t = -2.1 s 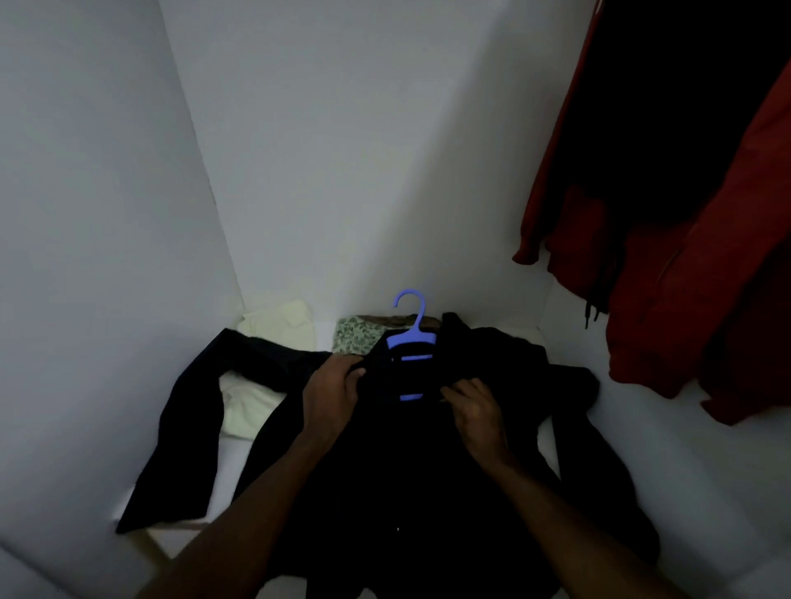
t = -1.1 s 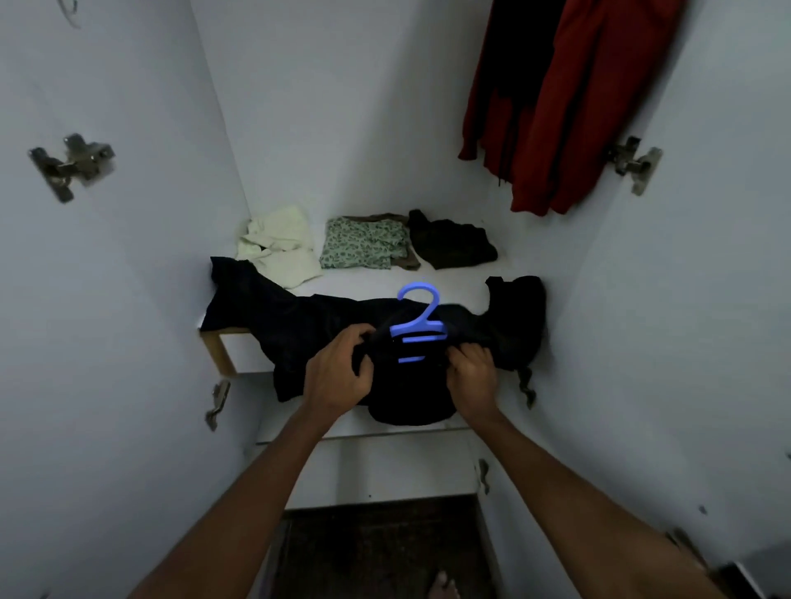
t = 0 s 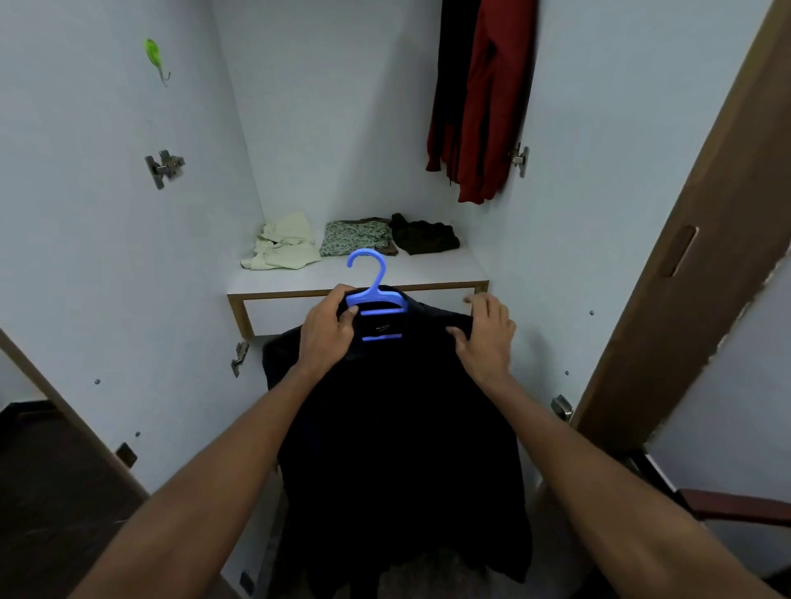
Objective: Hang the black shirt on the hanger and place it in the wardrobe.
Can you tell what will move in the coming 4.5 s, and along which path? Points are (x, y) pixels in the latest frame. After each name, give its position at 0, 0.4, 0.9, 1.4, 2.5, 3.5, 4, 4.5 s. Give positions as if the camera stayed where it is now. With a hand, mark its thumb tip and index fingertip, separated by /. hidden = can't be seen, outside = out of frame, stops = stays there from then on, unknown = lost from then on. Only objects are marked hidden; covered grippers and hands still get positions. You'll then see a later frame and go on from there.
black long-sleeved shirt: (398, 445) (377, 417) (368, 353) (383, 322) (413, 107) (446, 16) (479, 33) (495, 52)
blue plastic hanger: (374, 295) (372, 289) (378, 259) (369, 220) outside outside outside outside
left hand: (353, 308)/(358, 297) (350, 302)/(359, 291) (360, 269)/(360, 262) (359, 225)/(360, 210) outside outside (474, 8)/outside (451, 126)/(460, 101)
right hand: (453, 328)/(464, 308) (482, 319)/(470, 323) (387, 276)/(389, 273) (386, 230)/(379, 216) (432, 5)/outside outside (496, 1)/outside (481, 107)/(476, 69)

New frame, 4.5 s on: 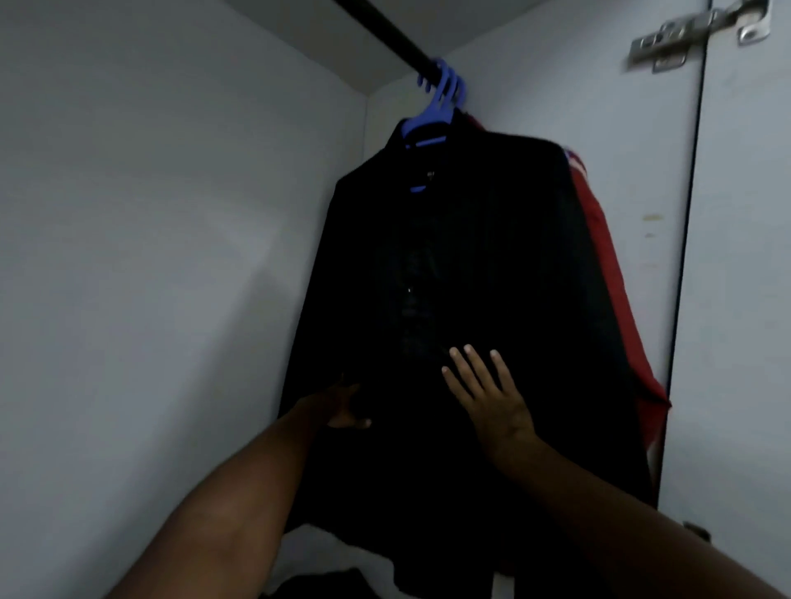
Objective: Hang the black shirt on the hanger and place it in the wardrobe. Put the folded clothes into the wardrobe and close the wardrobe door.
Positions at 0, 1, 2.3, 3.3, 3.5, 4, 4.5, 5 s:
black long-sleeved shirt: (457, 333) (400, 449) stops
left hand: (370, 425)/(363, 378) outside unknown
right hand: (460, 414)/(448, 360) outside unknown

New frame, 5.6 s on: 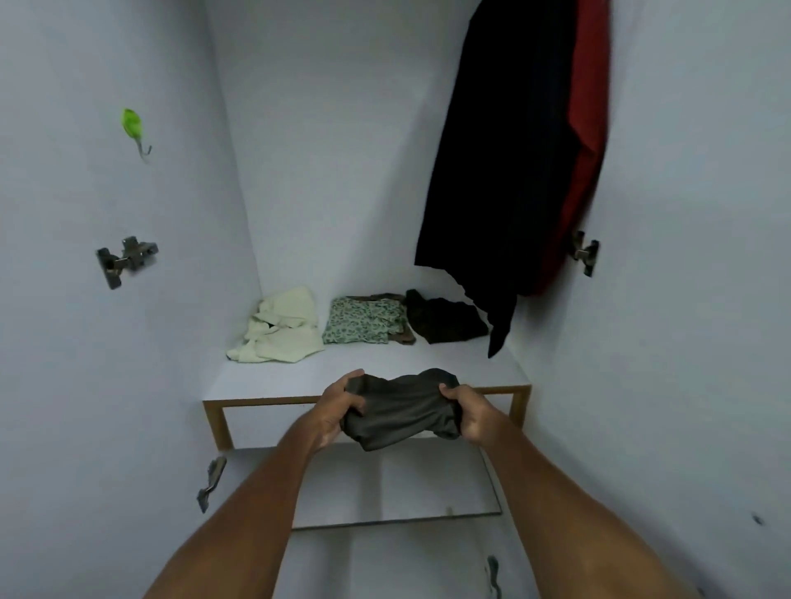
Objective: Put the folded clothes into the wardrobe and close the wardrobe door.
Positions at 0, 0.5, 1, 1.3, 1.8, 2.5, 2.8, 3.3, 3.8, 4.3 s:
folded olive green garment: (400, 408) (367, 339) (358, 304) (360, 304) (362, 303) (361, 312) stops
left hand: (363, 412)/(368, 375) (338, 348)/(339, 325) (330, 314)/(327, 304) (360, 304)/(360, 305) (342, 309)/(336, 306) (394, 378)/(401, 375) (440, 442)/(448, 441) outside outside outside
right hand: (436, 390)/(432, 394) (394, 332)/(390, 332) (392, 296)/(401, 289) (358, 305)/(370, 306) (385, 306)/(398, 300) (428, 379)/(438, 367) (474, 464)/(483, 449) outside outside outside

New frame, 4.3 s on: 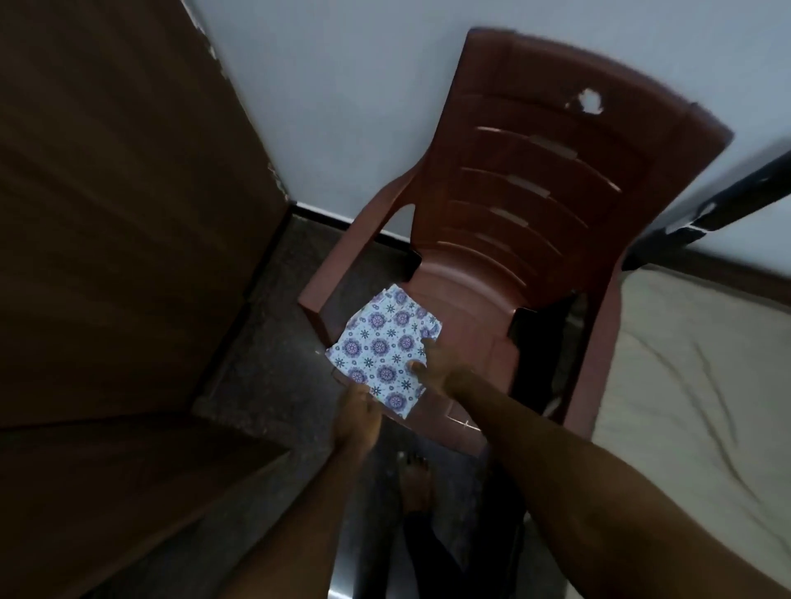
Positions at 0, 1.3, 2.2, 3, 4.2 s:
folded purple floral-print cloth: (384, 348) (318, 505) outside hidden hidden
left hand: (371, 404)/(367, 395) (281, 520)/(274, 502) outside unknown
right hand: (409, 361)/(424, 341) (343, 491)/(342, 462) outside unknown

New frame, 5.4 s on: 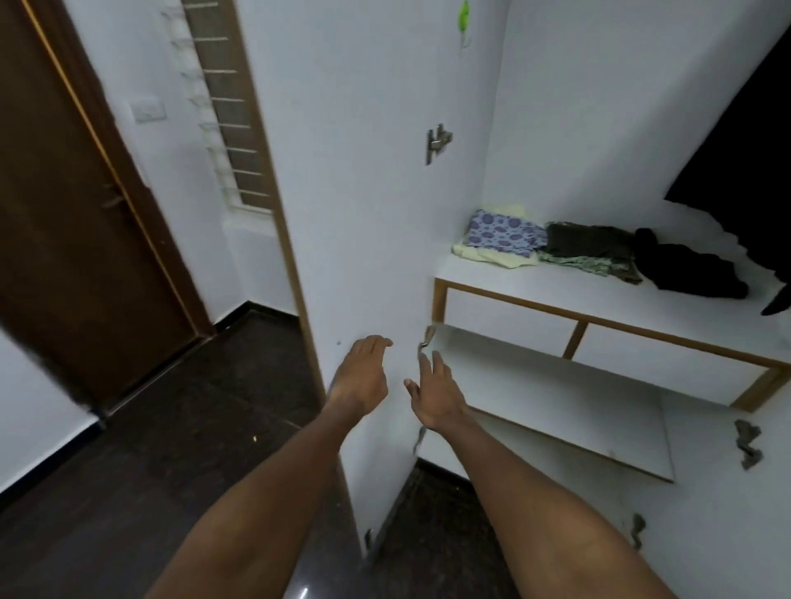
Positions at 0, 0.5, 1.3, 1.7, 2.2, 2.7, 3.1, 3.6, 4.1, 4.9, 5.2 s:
wooden wardrobe door with green hook: (352, 235) (355, 256) (437, 246) (486, 223) (495, 193) (484, 195) (495, 313) (495, 313) (495, 313) (495, 313) (486, 201)
wooden wardrobe door with lock: (748, 543) (748, 543) (748, 543) (748, 543) (748, 543) (748, 543) (748, 543) (748, 543) outside outside outside
left hand: (376, 370)/(389, 341) (297, 379)/(291, 345) (417, 377)/(420, 376) (504, 367)/(505, 366) (570, 322)/(571, 323) (577, 305)/(577, 306) (623, 333)/(623, 337) outside outside (751, 488)/(697, 492) (632, 370)/(602, 381)
right hand: (408, 379)/(423, 354) (314, 419)/(337, 385) (426, 425)/(455, 413) (521, 390)/(533, 398) (582, 352)/(582, 350) (587, 325)/(586, 329) (632, 359)/(637, 368) outside outside (756, 519)/(744, 515) (689, 380)/(698, 375)

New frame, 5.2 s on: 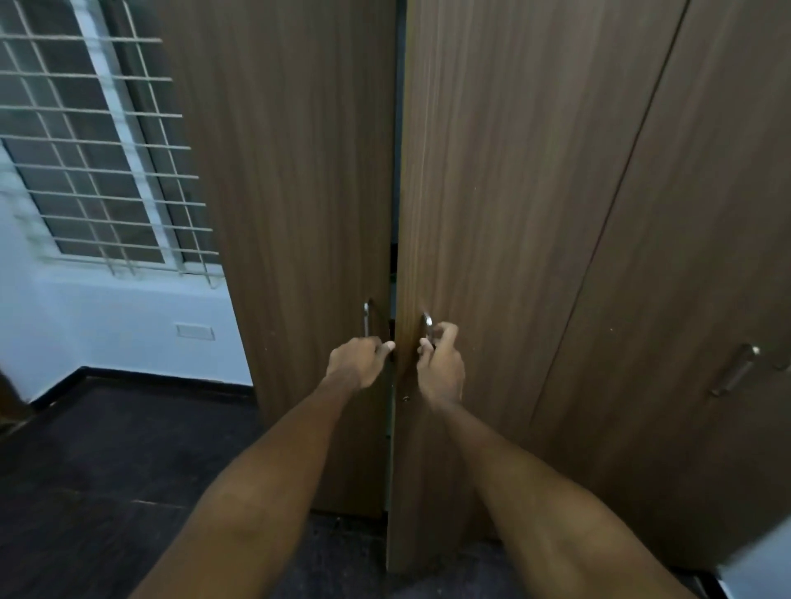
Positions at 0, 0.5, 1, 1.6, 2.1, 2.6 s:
wooden wardrobe door with lock: (513, 222) (507, 214) (499, 223) (499, 227) (502, 227) (504, 206)
left hand: (392, 342)/(380, 356) (362, 304)/(367, 302) (364, 305)/(366, 299) (366, 308)/(367, 299) (362, 309)/(367, 302) (370, 319)/(369, 283)
right hand: (426, 342)/(431, 337) (401, 309)/(404, 295) (397, 302)/(391, 306) (404, 301)/(400, 302) (407, 301)/(404, 294) (412, 290)/(415, 286)

